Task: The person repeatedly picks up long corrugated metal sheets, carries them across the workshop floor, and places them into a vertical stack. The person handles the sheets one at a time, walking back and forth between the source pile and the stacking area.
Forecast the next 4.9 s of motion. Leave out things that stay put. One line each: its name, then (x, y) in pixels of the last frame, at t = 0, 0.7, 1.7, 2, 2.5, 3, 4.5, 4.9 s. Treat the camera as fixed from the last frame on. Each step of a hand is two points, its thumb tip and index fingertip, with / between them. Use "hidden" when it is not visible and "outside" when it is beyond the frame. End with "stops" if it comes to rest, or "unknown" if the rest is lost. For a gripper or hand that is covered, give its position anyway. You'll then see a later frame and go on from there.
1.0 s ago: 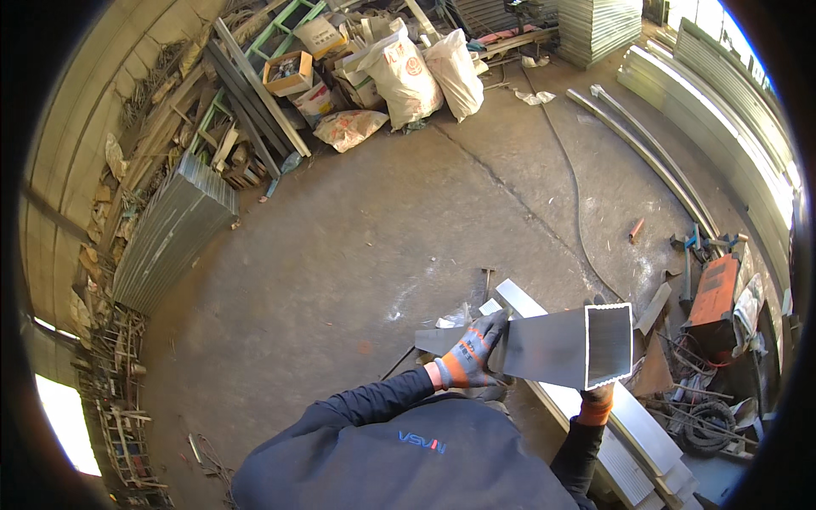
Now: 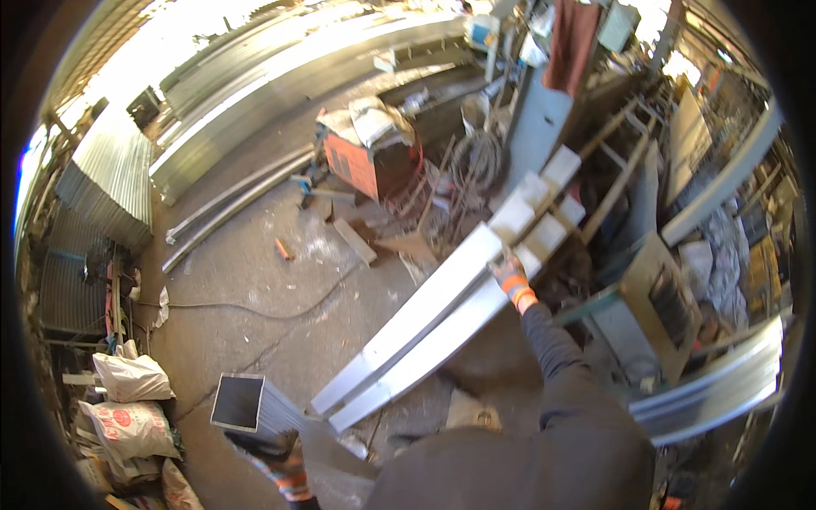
ribbed rectangular metal tube: (300, 440) (307, 476) outside outside hidden hidden outside outside
ribbed rectangular metal tube: (408, 317) (401, 322) (249, 481) (228, 491) (185, 493) outside outside outside
left hand: (295, 430)/(229, 431) (310, 479)/(256, 490) unknown
right hand: (484, 265)/(504, 243) (469, 255)/(483, 241) outside/(181, 493) outside outside unknown

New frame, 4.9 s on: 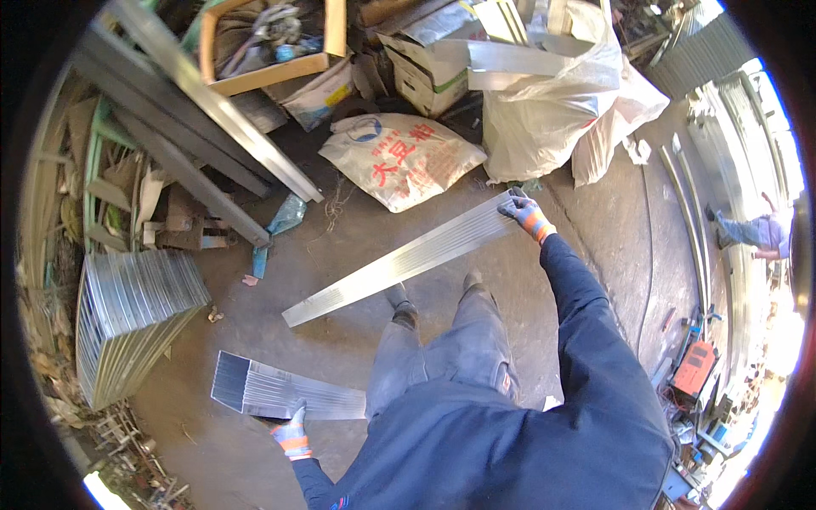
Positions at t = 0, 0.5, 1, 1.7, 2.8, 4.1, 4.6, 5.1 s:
ribbed rectangular metal tube: (291, 395) (367, 304) (359, 302) (330, 393) (381, 312) (360, 304) stops
ribbed rectangular metal tube: (402, 264) (417, 255) (388, 255) (347, 285) stops
left hand: (303, 403)/(268, 397) (390, 324)/(372, 313) (388, 320)/(374, 311) (324, 471)/(296, 460) (266, 374)/(278, 373) (313, 335)/(320, 332) (313, 330)/(318, 338) (315, 338)/(321, 338)
right hand: (497, 209)/(501, 199) (491, 193)/(498, 187) (465, 188)/(472, 179) (456, 296)/(452, 278) (414, 271)/(435, 278) (426, 260)/(426, 257) (422, 259)/(428, 257) (424, 264)/(426, 264)

